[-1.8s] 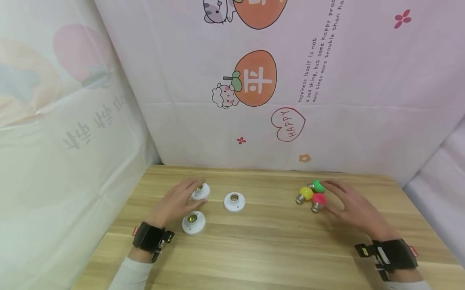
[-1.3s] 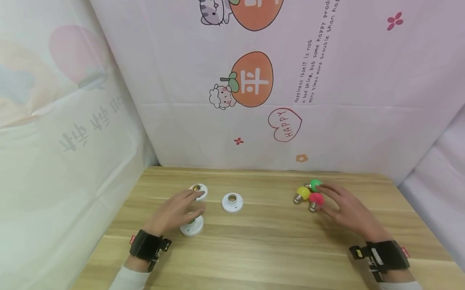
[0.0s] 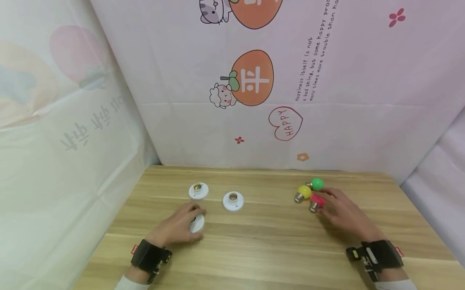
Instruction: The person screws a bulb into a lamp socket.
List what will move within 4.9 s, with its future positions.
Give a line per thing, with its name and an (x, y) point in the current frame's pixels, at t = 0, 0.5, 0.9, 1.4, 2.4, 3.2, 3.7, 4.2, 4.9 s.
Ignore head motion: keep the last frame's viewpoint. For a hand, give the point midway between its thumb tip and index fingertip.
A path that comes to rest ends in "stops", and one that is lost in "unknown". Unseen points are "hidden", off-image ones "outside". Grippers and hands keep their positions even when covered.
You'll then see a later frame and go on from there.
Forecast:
pink light bulb: (318, 201) (318, 204) (319, 205) (321, 205) (316, 205) (311, 205) (307, 205) (301, 206) (294, 207)
white round lamp socket: (195, 223) (194, 223) (196, 222) (198, 221) (208, 211) (218, 208) (225, 206) (232, 205) (240, 202)
left hand: (209, 223) (207, 223) (208, 223) (209, 222) (217, 212) (228, 209) (234, 210) (242, 208) (252, 205)
right hand: (321, 202) (322, 204) (322, 205) (324, 206) (319, 205) (315, 206) (310, 206) (303, 207) (298, 208)

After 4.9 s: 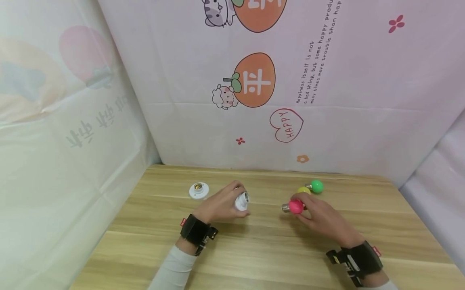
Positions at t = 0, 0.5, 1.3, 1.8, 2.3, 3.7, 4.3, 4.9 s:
pink light bulb: (294, 207) (289, 205) (282, 202) (278, 200) (274, 203) stops
white round lamp socket: (241, 201) (245, 202) (252, 203) (255, 204) (256, 206) stops
left hand: (252, 205) (255, 206) (262, 208) (266, 209) (267, 211) stops
right hand: (298, 209) (290, 207) (284, 204) (282, 203) (276, 205) (277, 203) (277, 203) (276, 206)

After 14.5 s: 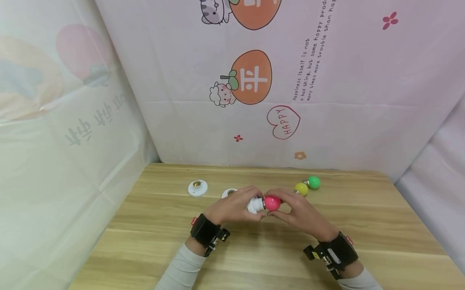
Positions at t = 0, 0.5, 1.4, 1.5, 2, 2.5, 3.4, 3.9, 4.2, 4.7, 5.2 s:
pink light bulb: (272, 203) (272, 204) (273, 203) (273, 203) (275, 200) (275, 199) (283, 202) stops
white round lamp socket: (255, 205) (256, 207) (257, 207) (257, 207) (259, 205) (266, 206) (278, 211) (281, 211) stops
right hand: (272, 206) (272, 207) (272, 207) (272, 207) (273, 203) (276, 201) (282, 204) stops

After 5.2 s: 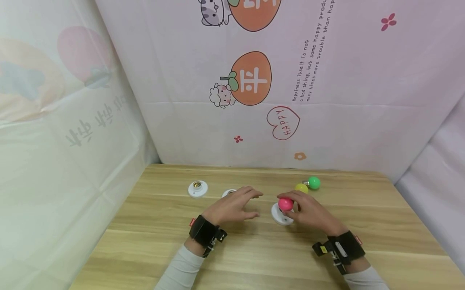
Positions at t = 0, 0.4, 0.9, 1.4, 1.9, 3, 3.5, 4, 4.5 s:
left hand: (266, 205) (266, 205) (259, 200) (248, 197) (243, 197) (243, 202) stops
right hand: (285, 205) (285, 204) (293, 194) (296, 190) (299, 190) (305, 194) stops

